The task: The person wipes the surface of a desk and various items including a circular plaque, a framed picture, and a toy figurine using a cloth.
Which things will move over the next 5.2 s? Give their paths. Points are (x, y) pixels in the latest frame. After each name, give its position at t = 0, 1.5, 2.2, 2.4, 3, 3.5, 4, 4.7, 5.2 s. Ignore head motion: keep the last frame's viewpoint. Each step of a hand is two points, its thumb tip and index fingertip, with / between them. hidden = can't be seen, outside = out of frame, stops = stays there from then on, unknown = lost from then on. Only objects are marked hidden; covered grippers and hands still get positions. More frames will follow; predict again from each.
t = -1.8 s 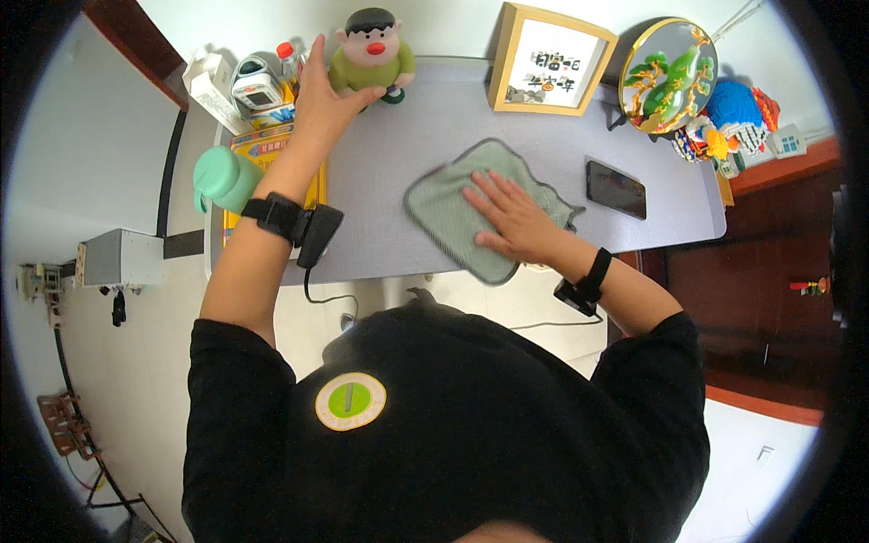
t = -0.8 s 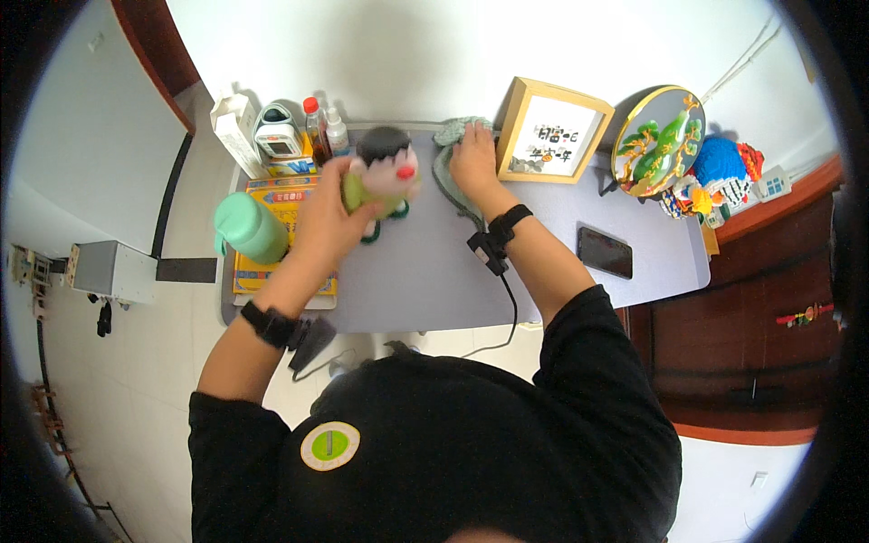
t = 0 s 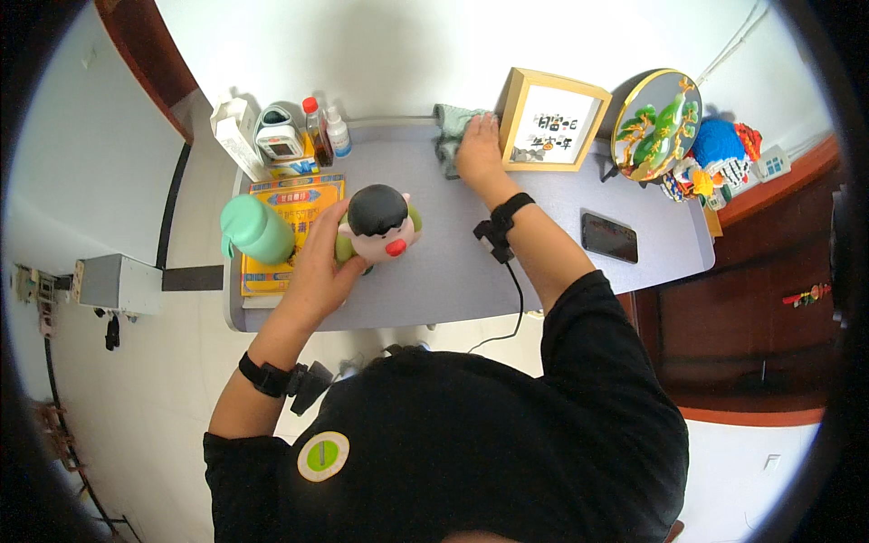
grey-green cleaning cloth: (456, 136) (447, 226) (477, 265) (534, 283) (570, 266) (576, 160) (617, 138) (607, 186) (562, 182)
cartoon boy figurine in green shirt: (379, 228) (410, 120) (456, 121) stops
wooden picture frame with calligraphy: (554, 122) (554, 122) (554, 122) (554, 122) (553, 137) (554, 214) (567, 190) (599, 186) (606, 207)
left hand: (364, 258)/(351, 202) (394, 142)/(377, 100) (478, 163)/(457, 130) (497, 123)/(459, 97) (512, 138)/(498, 119) (489, 214)/(473, 174) (478, 188)/(461, 158) (507, 165)/(499, 148) (497, 170)/(507, 160)
right hand: (463, 142)/(478, 116) (457, 257)/(447, 226) (499, 291)/(482, 270) (559, 287)/(545, 270) (591, 271)/(582, 252) (581, 188)/(587, 156) (624, 162)/(642, 125) (596, 197)/(606, 191) (514, 242)/(531, 206)

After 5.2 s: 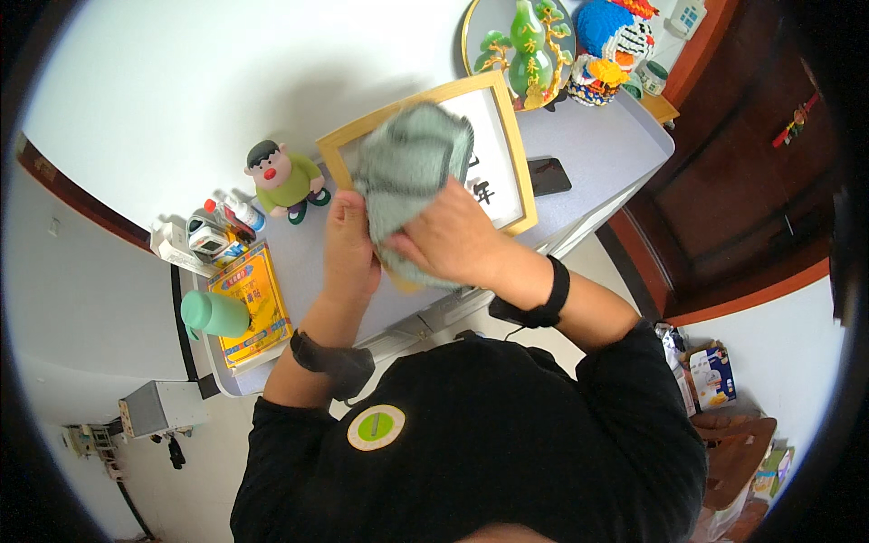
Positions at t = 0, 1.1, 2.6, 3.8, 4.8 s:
grey-green cleaning cloth: (411, 170) (441, 195) (429, 266) (504, 199) (425, 239)
wooden picture frame with calligraphy: (432, 176) (414, 178) (390, 160) (387, 149) (384, 138)
left hand: (339, 195)/(369, 173) (327, 203)/(356, 177) (326, 199)/(345, 172) (340, 171)/(329, 150) (358, 185)/(339, 168)
right hand: (389, 245)/(392, 206) (414, 258)/(425, 211) (442, 224)/(416, 215) (516, 157)/(488, 149) (435, 196)/(403, 189)

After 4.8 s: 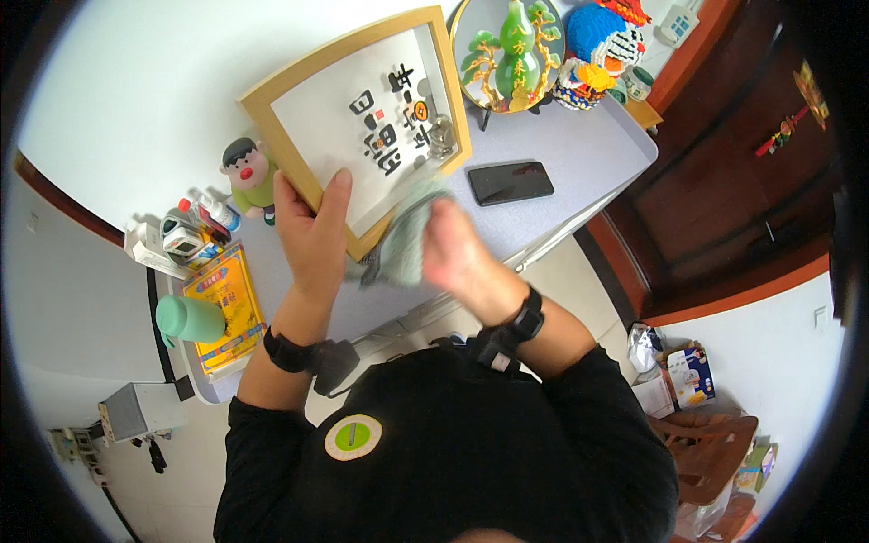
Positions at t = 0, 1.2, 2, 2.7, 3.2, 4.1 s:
grey-green cleaning cloth: (407, 233) (543, 266) (550, 258) (598, 259) (605, 263) outside
wooden picture frame with calligraphy: (367, 125) (383, 111) (375, 110) (353, 101) stops
left hand: (338, 174)/(319, 158) (382, 96)/(373, 83) (359, 85)/(355, 59) (466, 75)/(455, 76) (465, 87)/(462, 87) (455, 103)/(448, 105)
right hand: (417, 188)/(383, 182) (566, 250)/(547, 245) (578, 236)/(556, 233) (623, 248)/(605, 242) (634, 250)/(613, 246) (494, 13)/outside

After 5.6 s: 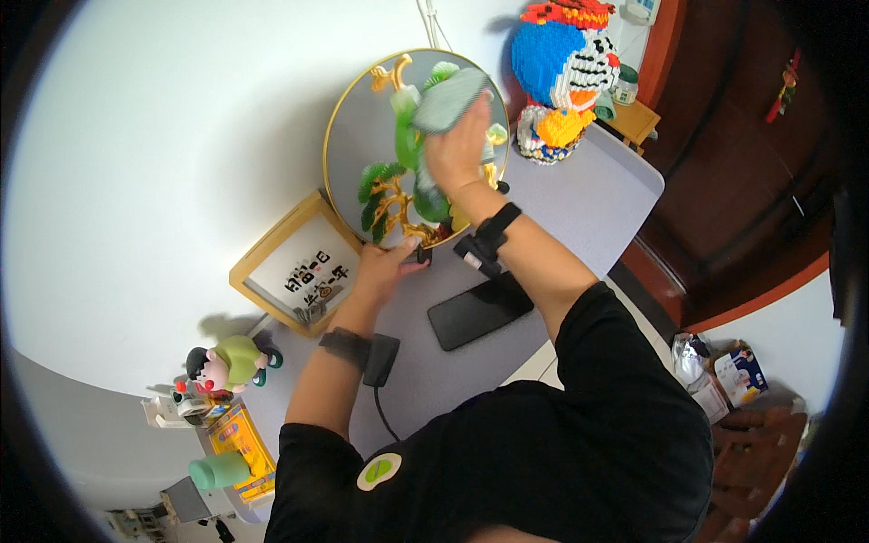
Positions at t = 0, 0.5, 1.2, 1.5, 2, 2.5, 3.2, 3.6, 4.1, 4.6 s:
grey-green cleaning cloth: (451, 103) (460, 106) (459, 62) (352, 157) (417, 95) (397, 172) (518, 139) (484, 132) (479, 187) (387, 221)
left hand: (414, 239)/(413, 227) (414, 234)/(414, 222) (413, 236)/(410, 224) (416, 237)/(411, 220) (422, 236)/(419, 223) (414, 232)/(411, 224) (397, 236)/(390, 223) (398, 242)/(390, 225) stops
right hand: (430, 127)/(474, 91) (448, 116)/(483, 87) (441, 71)/(479, 45) (367, 181)/(344, 139) (420, 120)/(418, 87) (426, 176)/(401, 157) (529, 141)/(526, 106) (492, 146)/(491, 118) (480, 191)/(474, 181) (395, 214)/(383, 202)

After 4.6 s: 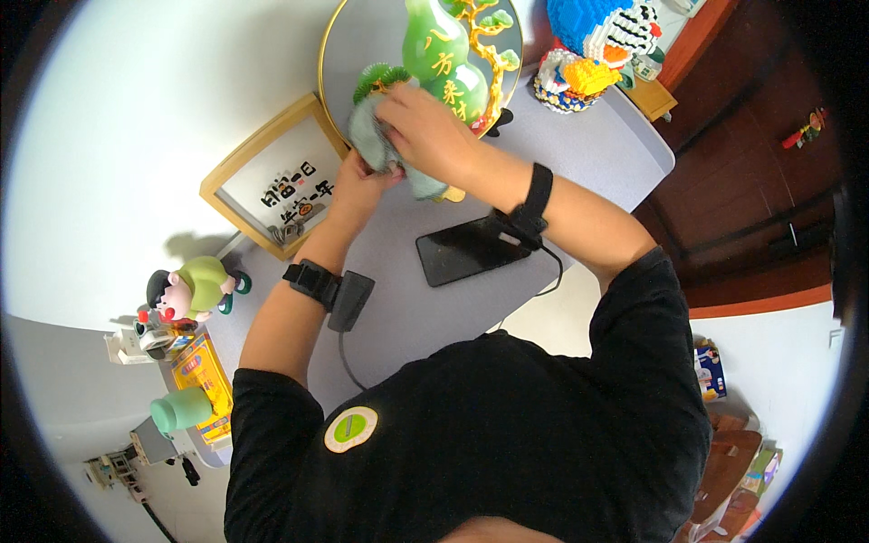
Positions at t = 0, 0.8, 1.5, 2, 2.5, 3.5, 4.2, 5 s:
grey-green cleaning cloth: (383, 136) (369, 52) (446, 97) (550, 157) (493, 160) stops
small gold ingot ornament piece: (452, 194) (452, 194) (452, 194) (452, 194) (452, 194) (464, 124) stops
left hand: (394, 164)/(388, 149) (392, 168)/(390, 149) (389, 161)/(383, 144) (390, 154)/(382, 134) (392, 172)/(387, 167) (405, 193)/(408, 192) (414, 186)/(421, 185) (407, 181)/(409, 181)
right hand: (393, 130)/(382, 115) (404, 61)/(373, 39) (460, 131)/(453, 104) (561, 151)/(560, 146) (468, 199)/(467, 182) (482, 124)/(485, 121) (483, 122)/(490, 119) (478, 136)/(485, 124)

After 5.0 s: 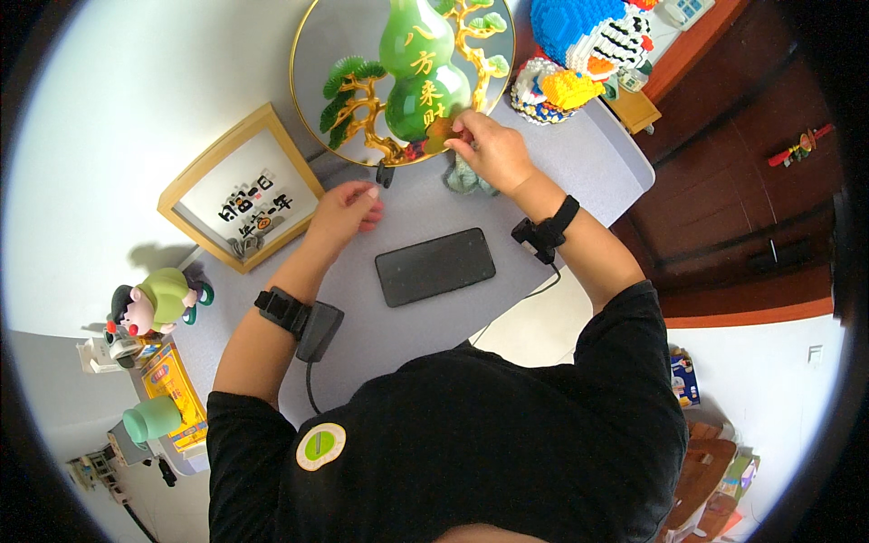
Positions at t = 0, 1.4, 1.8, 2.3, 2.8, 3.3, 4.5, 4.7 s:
grey-green cleaning cloth: (466, 176) (567, 189) (585, 158) (481, 176) (383, 317) (613, 168) (262, 368) (227, 395)
black smartphone: (434, 267) (434, 267) (443, 260) (393, 306) (372, 273) (437, 249) (420, 293) (420, 293)
left hand: (376, 189)/(378, 188) (393, 247)/(386, 217) (420, 298)/(423, 245) (375, 339)/(365, 293) (359, 302)/(333, 256) (412, 273)/(395, 228) (252, 437)/(241, 424) (228, 439)/(218, 429)
right hand: (454, 143)/(461, 131) (593, 138)/(593, 136) (569, 165)/(583, 148) (459, 198)/(465, 161) (392, 337)/(369, 310) (590, 169)/(602, 155) (316, 350)/(303, 316) (280, 383)/(259, 354)

